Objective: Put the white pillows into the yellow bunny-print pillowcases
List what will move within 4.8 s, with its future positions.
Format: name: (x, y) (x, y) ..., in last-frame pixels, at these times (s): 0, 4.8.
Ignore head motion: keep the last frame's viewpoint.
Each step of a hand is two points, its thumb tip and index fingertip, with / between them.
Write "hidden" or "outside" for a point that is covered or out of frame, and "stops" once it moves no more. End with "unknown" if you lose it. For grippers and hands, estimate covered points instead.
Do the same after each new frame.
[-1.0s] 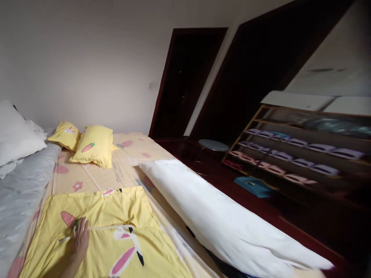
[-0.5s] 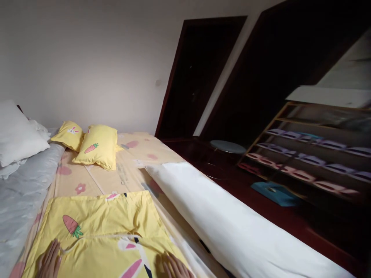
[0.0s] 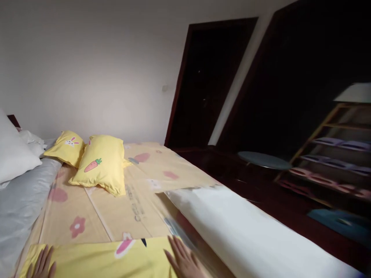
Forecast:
left hand: (56, 261)/(59, 245) outside

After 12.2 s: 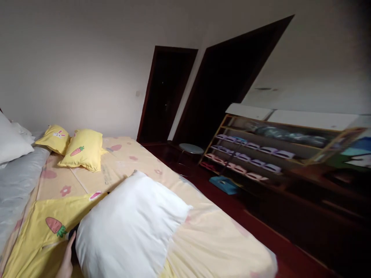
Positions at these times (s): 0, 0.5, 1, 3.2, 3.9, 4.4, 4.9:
white pillow with navy trim: (130, 228) (135, 225) (144, 221) (126, 216) (116, 219) stops
left hand: (73, 231)/(78, 231) (87, 225)/(86, 223) unknown

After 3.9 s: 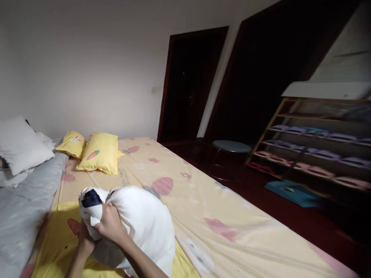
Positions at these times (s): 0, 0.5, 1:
right hand: (96, 219)/(94, 208) (97, 214)/(98, 201) (90, 227)/(92, 211)

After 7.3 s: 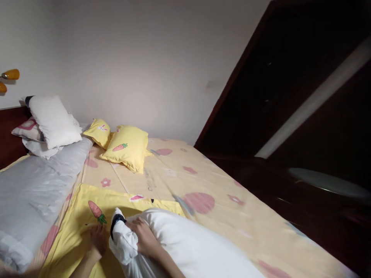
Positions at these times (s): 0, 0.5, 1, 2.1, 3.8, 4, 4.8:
white pillow with navy trim: (185, 249) (188, 246) (183, 248) (181, 250) (175, 246) (174, 243) (178, 246)
yellow bunny-print pillowcase: hidden (89, 226) (92, 220) (107, 205) (111, 203) (109, 204) (101, 209)
right hand: (126, 237)/(128, 234) (120, 231)/(116, 223) (110, 246)/(108, 239) (106, 233)/(105, 220) (114, 246)/(108, 222) (111, 232)/(107, 215) (113, 237)/(111, 229)

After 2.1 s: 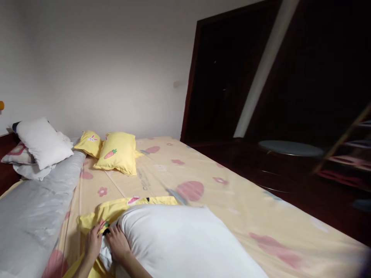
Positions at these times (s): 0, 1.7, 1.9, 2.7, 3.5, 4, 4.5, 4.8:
white pillow with navy trim: (180, 246) (170, 241) (170, 239) (174, 241) (175, 242) (179, 250) (178, 253) (179, 247)
yellow bunny-print pillowcase: (104, 216) (108, 213) (106, 214) (98, 221) (97, 226) (101, 225) (96, 239) (94, 248)
left hand: (100, 231)/(104, 222) (96, 222)/(98, 215) unknown
right hand: (108, 247)/(105, 233) (115, 257)/(107, 234) (111, 243)/(106, 227) (113, 248)/(110, 241) (123, 241)/(120, 246) (131, 240)/(125, 225) outside/(116, 264) (135, 266)/(115, 246)

